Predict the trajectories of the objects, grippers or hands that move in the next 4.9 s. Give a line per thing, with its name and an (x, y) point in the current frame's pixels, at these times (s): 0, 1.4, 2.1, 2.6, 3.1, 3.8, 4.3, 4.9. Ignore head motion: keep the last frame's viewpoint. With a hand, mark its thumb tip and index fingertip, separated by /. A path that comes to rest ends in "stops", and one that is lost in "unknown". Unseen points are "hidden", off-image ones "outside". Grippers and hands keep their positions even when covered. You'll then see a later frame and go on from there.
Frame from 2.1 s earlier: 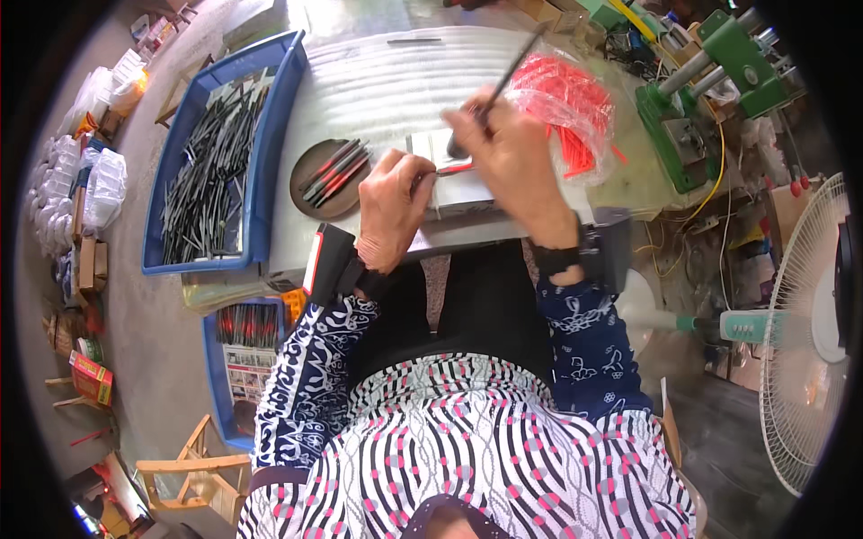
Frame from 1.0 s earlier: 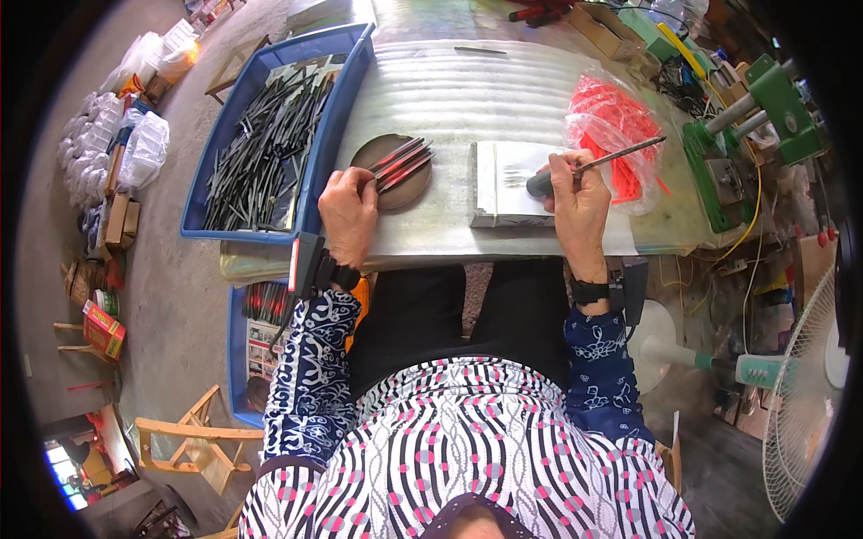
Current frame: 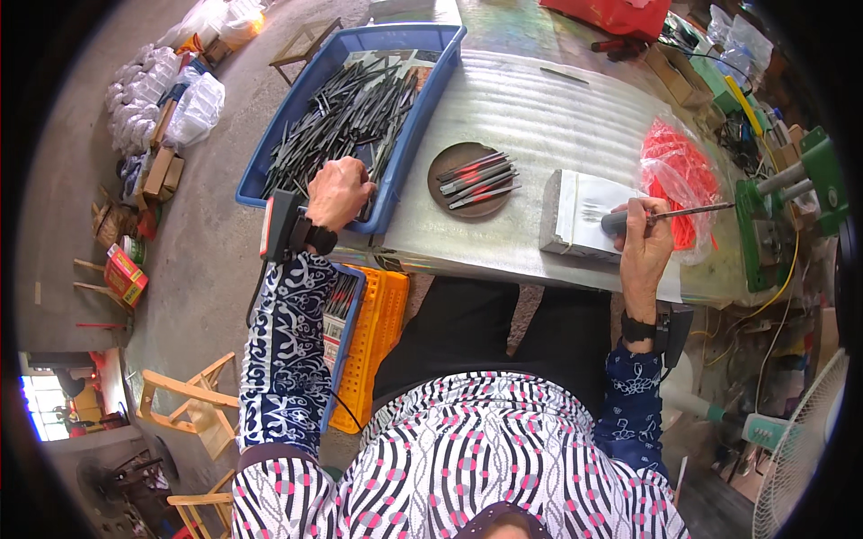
black-handled screwdriver: (663, 216) (685, 217) (660, 234) (674, 236) (586, 202) (572, 201) (592, 193) (645, 195)
thin black strip: hidden (601, 217) (588, 215) (585, 211) (576, 210) (572, 209) (577, 210) (579, 213)
left hand: (372, 189)/(362, 185) (586, 220)/(592, 216) (554, 222)/(560, 213) (546, 214)/(555, 208) (561, 209)/(562, 205) (560, 207)/(565, 199) (564, 209)/(564, 205) (564, 210)/(566, 208)
right hand: (631, 200)/(630, 207) (681, 235)/(682, 227) (669, 246)/(668, 246) (671, 243)/(673, 237) (606, 220)/(605, 213) (594, 214)/(591, 209) (593, 207)/(600, 203) (616, 179)/(626, 180)

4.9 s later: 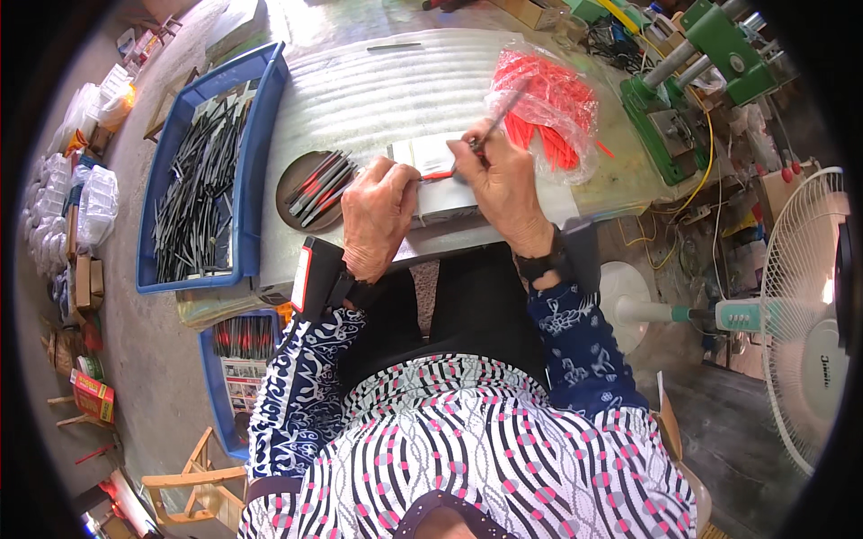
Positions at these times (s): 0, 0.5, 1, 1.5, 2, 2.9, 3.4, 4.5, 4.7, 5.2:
black-handled screwdriver: (487, 133) (508, 137) (542, 114) (527, 133) (445, 139) (514, 146) (517, 146) (528, 148) (524, 148) (569, 134)
thin black strip: (431, 178) (436, 176) (437, 175) (437, 175) (423, 180) (414, 165) (324, 183) (328, 178) (328, 178) hidden
red plastic inlay strip: (442, 175) (448, 173) (449, 172) (449, 172) (441, 168) (426, 161) (331, 178) (332, 174) (332, 174) hidden
left hand: (415, 181)/(416, 178) (413, 182)/(414, 179) (414, 182)/(414, 179) (415, 184)/(414, 180) (416, 186)/(414, 181) (381, 178)/(382, 174) (295, 201)/(294, 198) (247, 227)/(238, 228) (244, 231)/(243, 232) (234, 224)/(231, 219)
right hand: (444, 130)/(461, 126) (467, 131)/(485, 122) (493, 121)/(504, 118) (480, 143)/(496, 137) (406, 145)/(426, 130) (463, 152)/(471, 156) (470, 149)/(476, 155) (483, 149)/(487, 153) (480, 149)/(484, 153) (533, 134)/(538, 145)

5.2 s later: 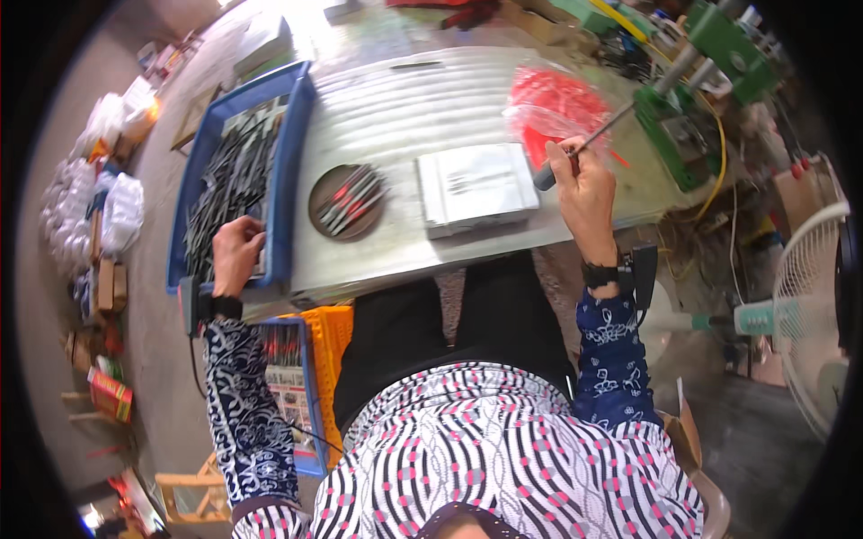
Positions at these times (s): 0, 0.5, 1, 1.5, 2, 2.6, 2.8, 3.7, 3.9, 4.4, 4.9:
black-handled screwdriver: (583, 146) (541, 144) (532, 141) (541, 147) (560, 148) (494, 169) (471, 178) (450, 179) (521, 155) (506, 148) (530, 147)
thin black strip: hidden (384, 178) (468, 145) (441, 182) (461, 183) (459, 188) (453, 189) (448, 190) (456, 190) stops
red plastic inlay strip: hidden hidden hidden hidden (549, 173) (488, 187) (476, 188) (457, 189) (469, 187) stops
left hand: (263, 234)/(260, 229) (377, 204)/(372, 191) (482, 162)/(479, 155) (436, 184)/(436, 172) (451, 186)/(461, 175) (441, 194)/(439, 188) stops
right hand: (549, 147)/(555, 158) (543, 160)/(548, 160) (532, 154)/(542, 153) (543, 162)/(554, 162) (550, 181)/(545, 168) (499, 189)/(501, 184) (491, 189)/(485, 184) (468, 185)/(466, 179) (481, 162)/(498, 155) (467, 154)/(487, 153) (485, 141)/(503, 139)

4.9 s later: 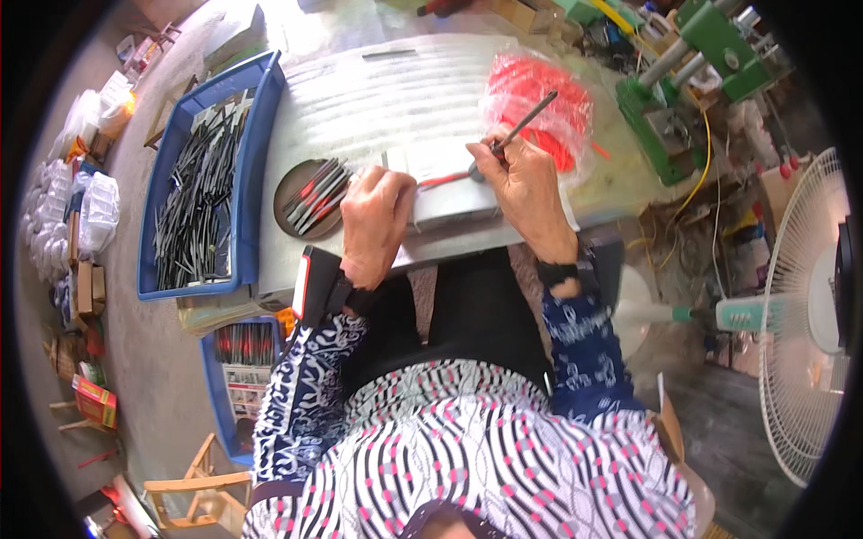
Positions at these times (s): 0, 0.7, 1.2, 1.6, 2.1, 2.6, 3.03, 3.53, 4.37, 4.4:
black-handled screwdriver: (507, 139) (464, 131) (467, 130) (509, 115) (513, 133) (507, 145) (514, 147) stops
thin black strip: (431, 183) (428, 183) (436, 180) (436, 178) (431, 180) (322, 197) (323, 188) (326, 187) hidden hidden
red plastic inlay strip: (444, 179) (439, 180) (447, 176) (448, 175) (444, 176) (327, 191) (328, 184) (330, 182) hidden hidden
left hand: (410, 191)/(409, 187) (413, 189)/(411, 184) (413, 189)/(411, 184) (414, 185)/(412, 180) (407, 190)/(406, 187) (300, 212)/(300, 210) (293, 210)/(292, 201) (224, 227)/(224, 221) (202, 226)/(199, 231) (200, 225)/(197, 231)
right hand: (459, 133)/(479, 130) (412, 146)/(434, 136) (400, 134)/(423, 125) (453, 126)/(469, 126) (473, 142)/(489, 146) (467, 155)/(481, 151) (473, 155)/(484, 152) (479, 153)/(492, 157) (474, 155)/(485, 152) (474, 156)/(484, 151)

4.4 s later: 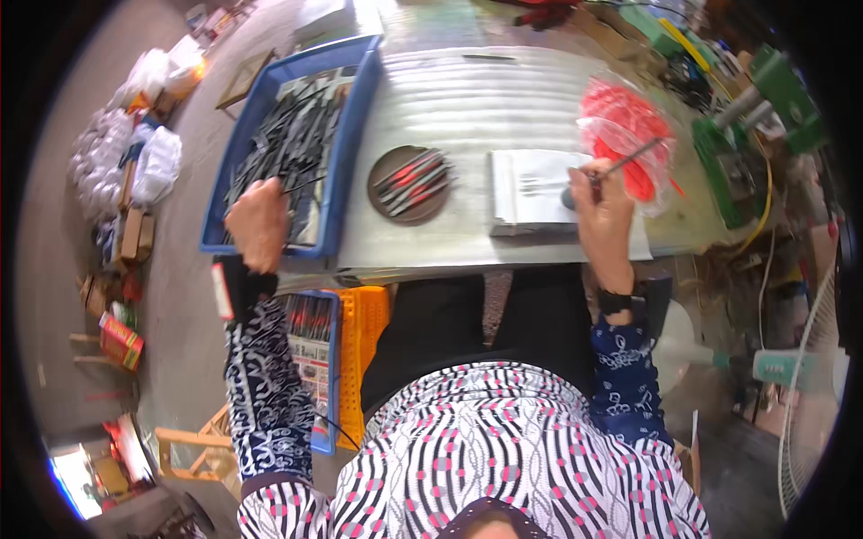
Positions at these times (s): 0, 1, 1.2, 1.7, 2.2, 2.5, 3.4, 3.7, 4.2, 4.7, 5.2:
black-handled screwdriver: (607, 171) (596, 149) (594, 146) (608, 161) (557, 175) (523, 175) (571, 170) (616, 146) (619, 136) (599, 151) (647, 153)
thin black strip: (299, 187) (287, 168) (356, 159) (531, 186) (524, 187) (514, 187) (519, 188) stops
red plastic inlay strip: hidden hidden hidden hidden (566, 187) (530, 186) stops
left hand: (279, 189)/(274, 195) (291, 166)/(286, 168) (330, 173)/(328, 170) (505, 188)/(501, 182) (500, 190)/(503, 181) (504, 191)/(506, 182) (505, 192)/(505, 186) (504, 190)/(507, 181) (504, 189)/(504, 181) (503, 189)/(504, 182) (505, 193)/(503, 189)
right hand: (569, 171)/(578, 168) (594, 168)/(603, 171) (591, 163)/(602, 166) (609, 184)/(613, 186) (568, 197)/(565, 184) (547, 189)/(541, 184) (551, 173)/(558, 168) (577, 150)/(591, 149) (577, 139)/(584, 147) (568, 159)/(581, 156) (579, 143)/(592, 140)

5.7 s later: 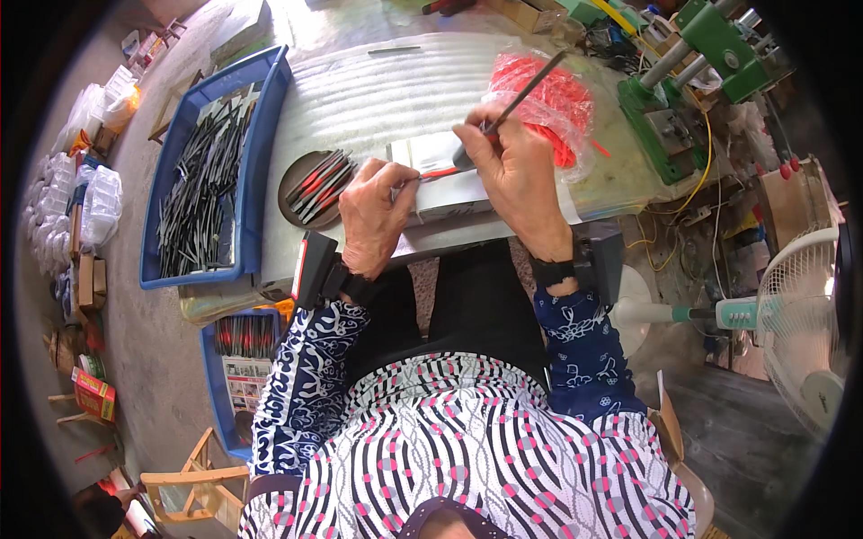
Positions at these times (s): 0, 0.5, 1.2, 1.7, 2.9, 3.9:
black-handled screwdriver: (500, 119) (469, 106) (504, 145) (513, 144) (525, 151) (532, 139)
thin black strip: (430, 175) (431, 175) (422, 177) (321, 190) stops
red plastic inlay strip: (442, 172) (443, 172) (434, 174) (327, 185) stops
left hand: (415, 182)/(413, 178) (416, 181)/(412, 176) (403, 180)/(402, 173) (300, 205)/(299, 202) (241, 199)/(228, 199) (254, 138)/(254, 132)
right hand: (454, 126)/(471, 119) (426, 124)/(447, 117) (458, 150)/(472, 151) (465, 150)/(478, 151) (482, 153)/(487, 154) (534, 153)/(539, 152)

